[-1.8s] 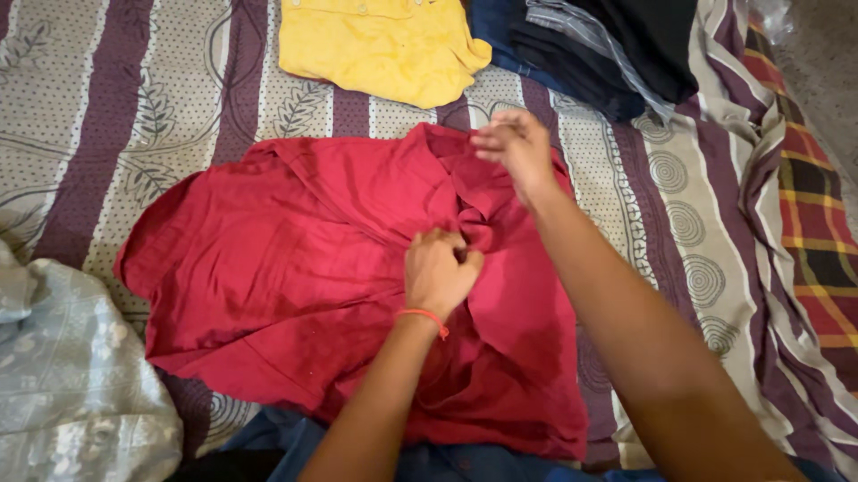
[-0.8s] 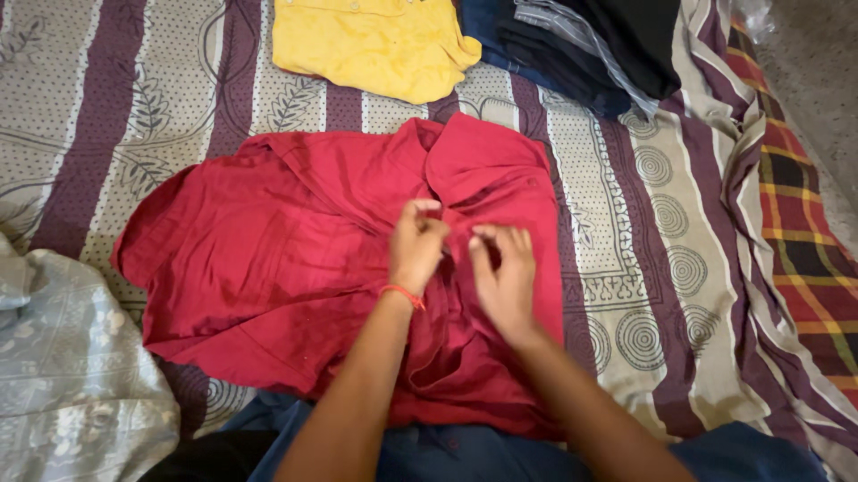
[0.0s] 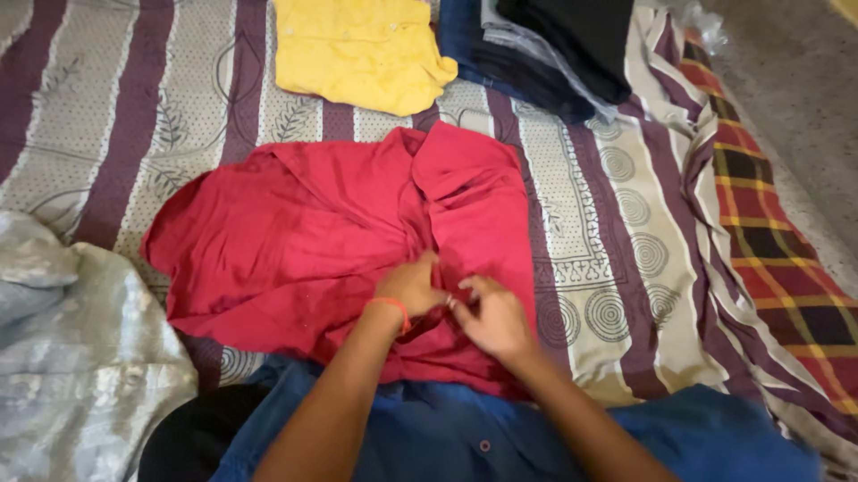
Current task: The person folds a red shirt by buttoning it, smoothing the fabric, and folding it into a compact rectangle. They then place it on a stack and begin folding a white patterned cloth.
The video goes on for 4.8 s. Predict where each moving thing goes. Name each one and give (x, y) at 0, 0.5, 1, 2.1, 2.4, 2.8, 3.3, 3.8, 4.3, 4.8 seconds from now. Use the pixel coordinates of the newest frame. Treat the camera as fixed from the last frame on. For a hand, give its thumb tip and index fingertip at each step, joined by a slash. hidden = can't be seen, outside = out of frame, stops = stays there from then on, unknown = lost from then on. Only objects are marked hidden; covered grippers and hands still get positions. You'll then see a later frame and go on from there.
red button-up shirt: (355, 257) (356, 253) (360, 255) (341, 255) (349, 250) (356, 253) (349, 250) (351, 254) (355, 255) (404, 254)
left hand: (448, 295)/(433, 262) (416, 265)/(415, 264) (420, 184)/(412, 172) (422, 169)/(420, 165) (419, 216)/(402, 200) (418, 295)/(410, 294) (420, 303)/(407, 288) (338, 248)/(337, 251) (183, 241)/(141, 261) (359, 156)/(327, 142)
right hand: (458, 299)/(464, 283) (447, 315)/(444, 316) (436, 146)/(440, 145) (444, 219)/(450, 203) (421, 250)/(426, 215) (441, 290)/(440, 273) (455, 297)/(447, 287) (442, 315)/(426, 302) (387, 286)/(385, 276) (450, 245)/(450, 231)

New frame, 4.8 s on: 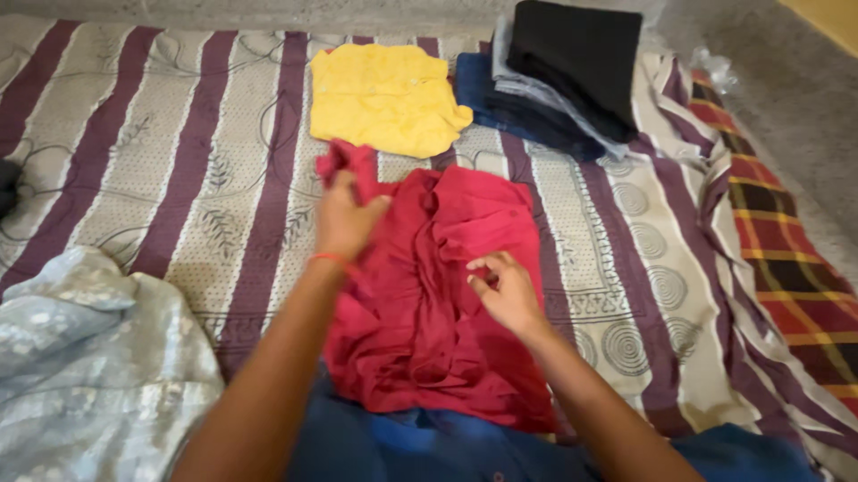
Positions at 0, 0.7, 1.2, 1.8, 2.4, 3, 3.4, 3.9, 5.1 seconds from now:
red button-up shirt: (429, 288) (466, 285) (475, 287) (479, 291) (488, 266) (499, 247) (489, 274) (495, 283) (494, 285)
left hand: (388, 200)/(359, 188) (580, 255)/(569, 250) (427, 285)/(397, 272) (434, 292)/(436, 286) (432, 247)/(430, 233) (432, 271)/(422, 247) (423, 327)/(412, 305) (440, 252)/(440, 197) (473, 265)/(458, 229)
right hand: (473, 279)/(472, 266) (558, 274)/(551, 265) (538, 291)/(539, 309) (524, 316)/(517, 299) (543, 255)/(541, 252) (567, 296)/(569, 266) (553, 329)/(548, 316) (508, 272)/(514, 212) (483, 275)/(500, 233)

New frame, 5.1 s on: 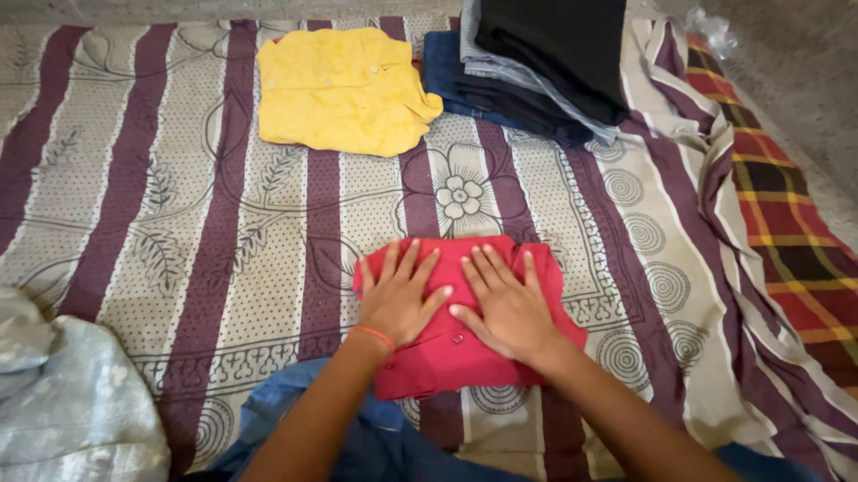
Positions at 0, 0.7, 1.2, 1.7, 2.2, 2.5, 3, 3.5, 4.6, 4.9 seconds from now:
red button-up shirt: (463, 319) (467, 328) (437, 256) (331, 42) (332, 36) (308, 87) (318, 88) stops
white floral patterned shirt: (67, 399) (67, 399) (67, 399) (67, 399) (67, 399) (67, 399) (67, 399) outside outside outside
left hand: (445, 286)/(428, 246) (412, 305)/(391, 285) (378, 243)/(365, 223) (286, 44)/(274, 29) (311, 57)/(265, 51) (309, 135)/(274, 94) (235, 255)/(234, 225) (43, 397)/(45, 359) (45, 294)/(50, 284) (116, 223)/(123, 218)
right hand: (456, 299)/(474, 249) (519, 317)/(529, 293) (500, 251)/(498, 232) (403, 68)/(409, 51) (382, 53)/(406, 36) (368, 122)/(392, 84) (311, 290)/(315, 248) (172, 410)/(168, 344) (81, 394)/(115, 325) (218, 277)/(213, 272)

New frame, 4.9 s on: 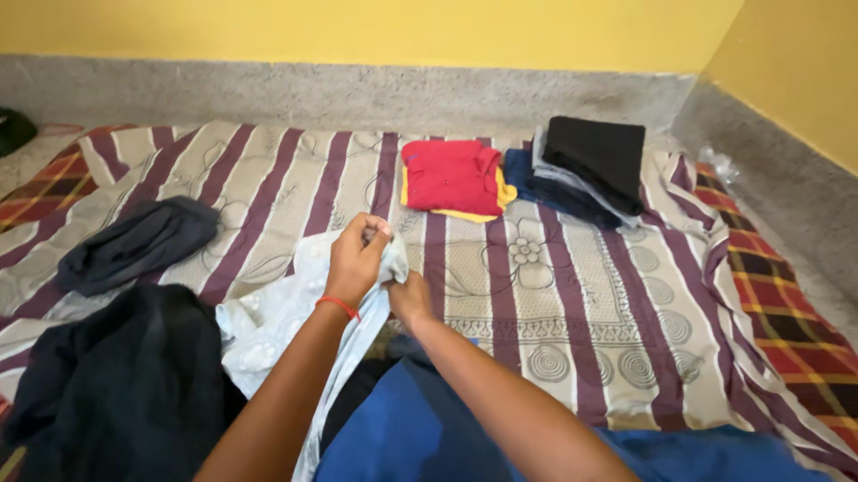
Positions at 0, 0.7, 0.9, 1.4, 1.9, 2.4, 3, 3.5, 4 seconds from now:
white floral patterned shirt: (288, 328) (570, 245) (754, 240) (577, 343) (573, 344) (591, 343) (601, 342) (606, 336) (585, 348)
left hand: (386, 231)/(386, 230) (581, 185)/(580, 185) (621, 198)/(616, 194) (449, 322)/(448, 310) (464, 325)/(461, 318) (485, 360)/(486, 316) (471, 307)/(463, 299) (489, 332)/(483, 281) (414, 280)/(412, 288)
right hand: (388, 281)/(384, 279) (651, 165)/(665, 156) (701, 182)/(703, 162) (556, 378)/(549, 352) (583, 364)/(570, 345) (578, 328)/(569, 301) (550, 345)/(549, 343) (561, 318)/(551, 321) (581, 331)/(586, 326)

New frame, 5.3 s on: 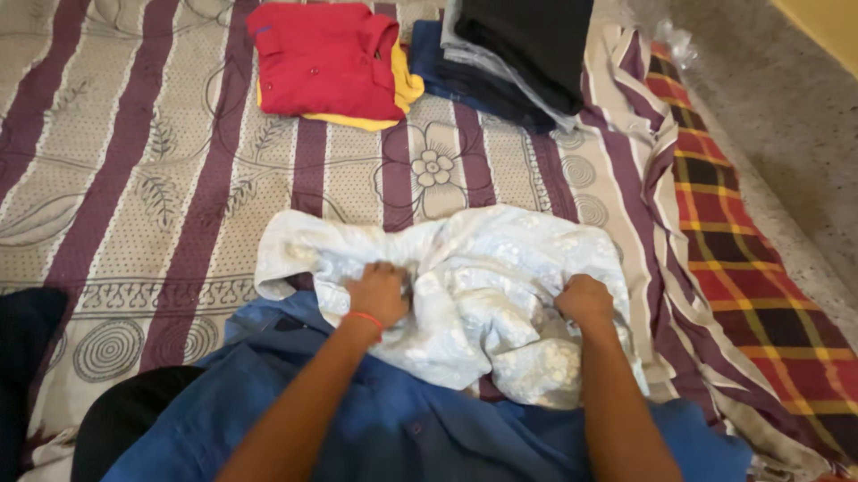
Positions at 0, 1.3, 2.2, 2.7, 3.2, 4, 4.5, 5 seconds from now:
white floral patterned shirt: (469, 295) (423, 283) (588, 214) (523, 254) (538, 251) (516, 264) (509, 253) (514, 256)
left hand: (403, 301)/(402, 279) (270, 236)/(264, 232) (364, 251)/(358, 244) (362, 270)/(322, 253) (373, 273)/(375, 263) (403, 286)/(404, 280) (406, 295)/(422, 275) (414, 296)/(417, 290)
right hand: (560, 302)/(565, 299) (495, 286)/(533, 252) (677, 244)/(711, 171) (424, 310)/(438, 302) (471, 285)/(523, 255) (447, 284)/(443, 271) (435, 302)/(435, 295) (432, 306)/(433, 299)

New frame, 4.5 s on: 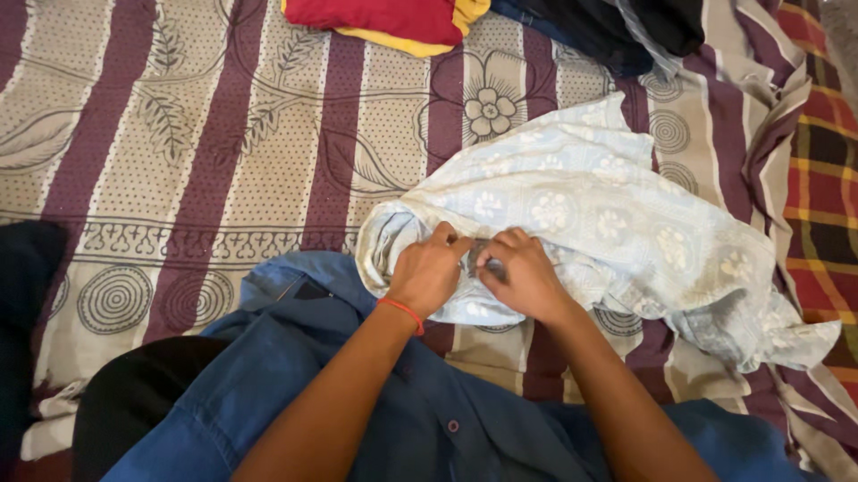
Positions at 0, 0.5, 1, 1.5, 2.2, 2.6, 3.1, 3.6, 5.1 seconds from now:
white floral patterned shirt: (576, 230) (580, 233) (593, 236) (590, 237) (591, 236) (589, 236) (592, 241) (592, 236) (588, 231)
left hand: (451, 262)/(471, 242) (458, 264)/(462, 257) (479, 252)/(474, 244) (469, 233)/(466, 233) (476, 244)/(472, 242) (452, 223)/(453, 220) (441, 211)/(438, 206) (488, 261)/(488, 246) (476, 232)/(477, 218)
right hand: (482, 274)/(484, 266) (477, 277)/(480, 270) (494, 253)/(492, 244) (482, 249)/(493, 241) (488, 246)/(491, 243) (456, 283)/(462, 270) (504, 255)/(504, 237) (502, 258)/(499, 239) (494, 248)/(493, 245)

